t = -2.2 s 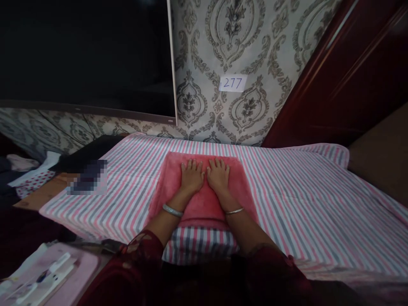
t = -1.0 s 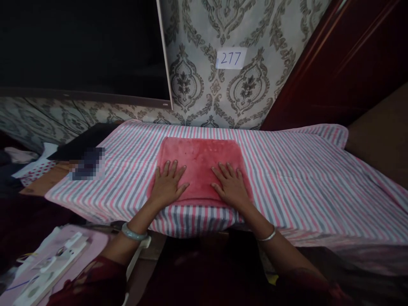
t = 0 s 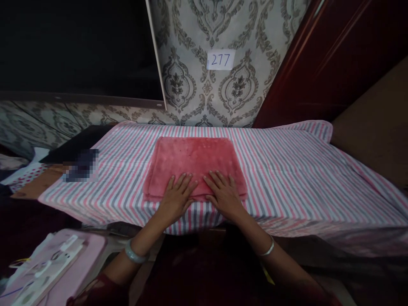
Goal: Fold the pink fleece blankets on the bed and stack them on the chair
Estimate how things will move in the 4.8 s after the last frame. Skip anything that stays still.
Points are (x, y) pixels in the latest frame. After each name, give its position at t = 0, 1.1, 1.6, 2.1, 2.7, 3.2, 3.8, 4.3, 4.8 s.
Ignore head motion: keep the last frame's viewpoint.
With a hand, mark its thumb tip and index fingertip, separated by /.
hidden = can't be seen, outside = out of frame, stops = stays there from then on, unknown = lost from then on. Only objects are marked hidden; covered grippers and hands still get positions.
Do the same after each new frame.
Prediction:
left hand: (191, 198)/(197, 182) (140, 189)/(150, 173) (142, 175)/(146, 160) (177, 138)/(174, 138) (175, 141)/(173, 141) (172, 140)/(173, 141) (192, 152)/(193, 147) (191, 151)/(191, 144) (167, 158)/(168, 149)
right hand: (206, 194)/(203, 177) (240, 194)/(228, 177) (240, 176)/(237, 162) (208, 139)/(212, 140) (210, 142)/(212, 145) (210, 142)/(213, 144) (199, 149)/(198, 146) (199, 149)/(199, 144) (218, 162)/(218, 152)

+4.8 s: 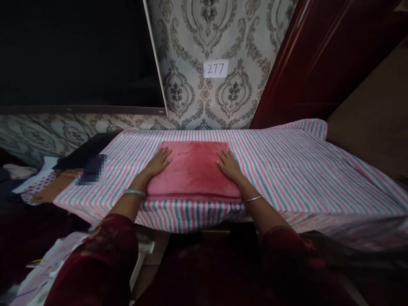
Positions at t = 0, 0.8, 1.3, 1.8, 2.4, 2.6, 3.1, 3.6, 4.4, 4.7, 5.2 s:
left hand: (170, 160)/(170, 152) (158, 188)/(161, 174) (149, 196)/(158, 180) (147, 197)/(156, 183) (146, 193)/(144, 177) (140, 184)/(144, 176) (155, 159)/(161, 163) (159, 155)/(154, 147) (159, 171)/(153, 162) (152, 173)/(148, 169) (151, 195)/(151, 178)
right hand: (218, 162)/(217, 153) (221, 199)/(221, 178) (232, 196)/(223, 180) (239, 195)/(225, 180) (233, 196)/(235, 177) (235, 192)/(235, 174) (234, 164)/(234, 160) (227, 154)/(230, 142) (219, 169)/(221, 158) (223, 168)/(225, 159) (224, 175)/(226, 163)

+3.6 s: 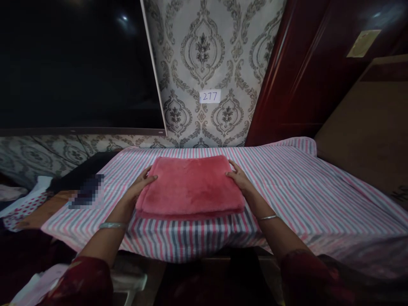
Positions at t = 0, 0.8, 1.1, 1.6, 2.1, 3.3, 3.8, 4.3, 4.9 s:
left hand: (159, 174)/(154, 166) (157, 191)/(153, 181) (151, 193)/(146, 188) (148, 217)/(150, 198) (139, 214)/(144, 207) (170, 165)/(168, 158) (176, 169)/(172, 164) (175, 168)/(172, 164) (185, 166)/(183, 159)
right hand: (225, 173)/(227, 160) (218, 187)/(220, 176) (222, 187)/(224, 177) (223, 194)/(224, 181) (224, 196)/(225, 183) (203, 153)/(204, 147) (202, 162)/(203, 163) (204, 162)/(203, 163) (198, 165)/(197, 159)

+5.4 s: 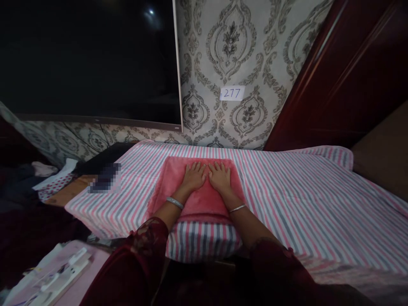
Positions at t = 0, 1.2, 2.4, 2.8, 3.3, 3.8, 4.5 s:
left hand: (205, 174)/(204, 166) (207, 197)/(205, 183) (159, 215)/(164, 197) (150, 211)/(160, 198) (174, 175)/(172, 164) (187, 162)/(183, 159) (186, 161)/(183, 158)
right hand: (210, 172)/(209, 165) (211, 192)/(212, 180) (236, 218)/(228, 199) (240, 218)/(224, 201) (223, 171)/(221, 161) (217, 162)/(218, 165) (233, 163)/(228, 162)

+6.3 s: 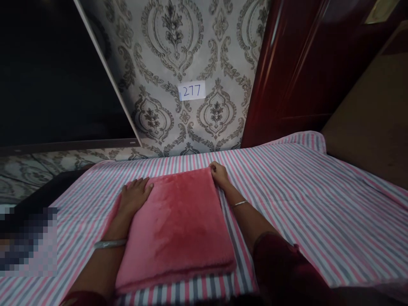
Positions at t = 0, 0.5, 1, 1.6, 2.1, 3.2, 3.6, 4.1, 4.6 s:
folded pink fleece blanket: (174, 224) (170, 231) (170, 231) (170, 231) (170, 231) (170, 231) (170, 231) (163, 230) (162, 230)
left hand: (150, 185)/(148, 179) (152, 186)/(150, 181) (152, 187)/(150, 181) (171, 220)/(166, 198) (170, 231)/(167, 208) (108, 253)/(111, 232) (103, 297)/(103, 259) (91, 298)/(103, 260) (86, 295)/(102, 260)
right hand: (212, 170)/(208, 169) (202, 164)/(199, 155) (194, 181)/(196, 176) (180, 208)/(178, 193) (179, 219)/(178, 202) (202, 230)/(199, 213) (223, 262)/(209, 237) (226, 260)/(210, 236) (226, 256)/(210, 236)

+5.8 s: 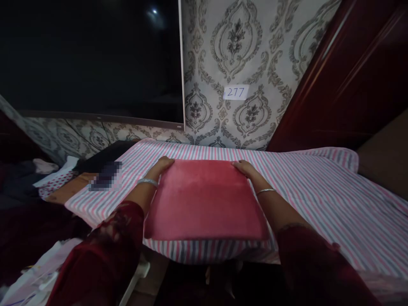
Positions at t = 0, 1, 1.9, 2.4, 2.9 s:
folded pink fleece blanket: (204, 198) (205, 200) (201, 197) (203, 197) (203, 186)
left hand: (175, 156)/(170, 155) (193, 165)/(191, 163) (178, 161)/(177, 163) (175, 161)/(172, 165) unknown
right hand: (232, 161)/(235, 161) (220, 164)/(218, 167) (219, 163)/(218, 164) (234, 164)/(235, 164) (237, 154)/(241, 147)

